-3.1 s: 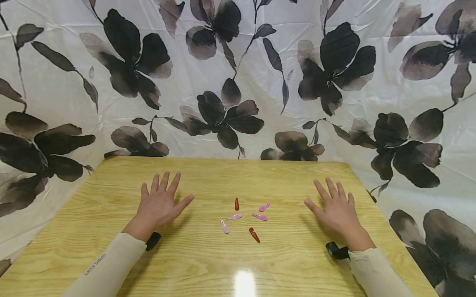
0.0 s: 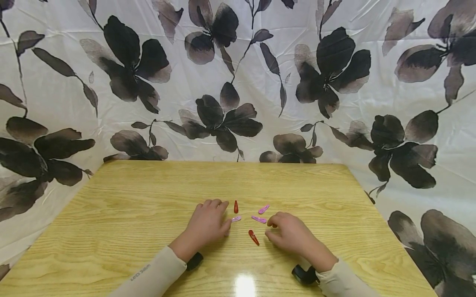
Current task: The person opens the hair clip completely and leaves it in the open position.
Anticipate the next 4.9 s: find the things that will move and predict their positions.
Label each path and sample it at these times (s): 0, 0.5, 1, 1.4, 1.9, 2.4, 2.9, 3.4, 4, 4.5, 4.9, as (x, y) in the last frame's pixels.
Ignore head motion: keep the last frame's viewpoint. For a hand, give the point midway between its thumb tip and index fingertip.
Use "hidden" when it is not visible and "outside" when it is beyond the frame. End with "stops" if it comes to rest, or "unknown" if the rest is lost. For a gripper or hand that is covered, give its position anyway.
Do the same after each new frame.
red hair clip: (254, 238) (254, 238) (254, 238) (254, 238) (254, 238) (253, 237) (254, 236) (253, 230) (248, 223) (242, 218) (243, 215)
left hand: (223, 210) (227, 216) (233, 223) (237, 227) (242, 231) (240, 232) (239, 233) (238, 229) (234, 222) (229, 218) (230, 215)
right hand: (260, 228) (255, 234) (252, 238) (252, 240) (252, 242) (251, 241) (253, 237) (252, 231) (247, 222) (242, 218) (241, 215)

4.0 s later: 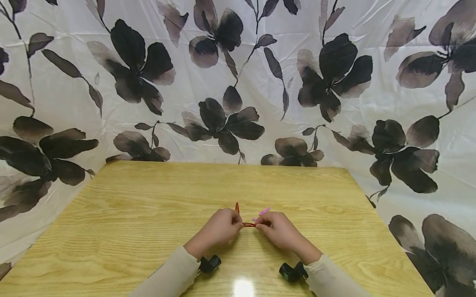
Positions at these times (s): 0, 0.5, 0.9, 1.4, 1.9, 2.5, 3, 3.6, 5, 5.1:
red hair clip: (249, 225) (244, 220) (244, 217) (248, 214) (247, 215) (247, 217) (247, 217) (248, 221) (248, 232) (248, 232)
left hand: (235, 224) (231, 220) (232, 217) (237, 213) (236, 213) (236, 215) (235, 217) (237, 220) (235, 229) (235, 229)
right hand: (249, 224) (243, 220) (243, 217) (245, 215) (246, 216) (245, 217) (246, 215) (246, 219) (245, 229) (245, 230)

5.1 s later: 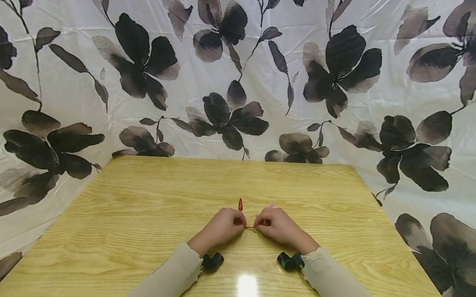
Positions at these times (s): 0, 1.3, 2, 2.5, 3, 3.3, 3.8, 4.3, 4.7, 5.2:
light pink hair clip: hidden hidden (228, 227) (228, 227) (228, 227) (228, 227) (228, 226) (228, 227) (230, 218) (235, 209)
left hand: (238, 225) (238, 227) (228, 217) (221, 215) (219, 216) (218, 218) (218, 219) (216, 217) (218, 211) (222, 206)
right hand: (248, 226) (248, 228) (245, 222) (236, 220) (230, 223) (225, 227) (224, 230) (225, 229) (227, 221) (232, 208)

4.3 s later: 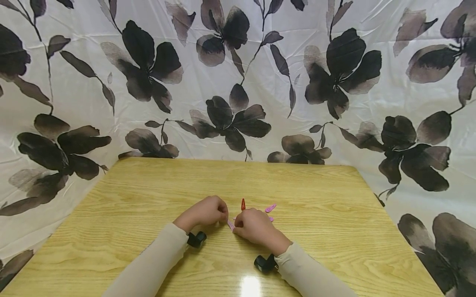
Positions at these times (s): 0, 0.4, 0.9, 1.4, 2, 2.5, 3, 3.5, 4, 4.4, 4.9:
light pink hair clip: (231, 226) (233, 218) (237, 209) (241, 207) (242, 206) (242, 208) (241, 209) (241, 210) (240, 213) (238, 216) (238, 219)
left hand: (220, 217) (222, 211) (225, 206) (229, 207) (230, 206) (230, 207) (230, 208) (230, 208) (229, 212) (229, 214) (228, 216)
right hand: (228, 229) (230, 220) (235, 208) (238, 205) (239, 205) (239, 206) (239, 207) (239, 207) (237, 211) (236, 214) (237, 217)

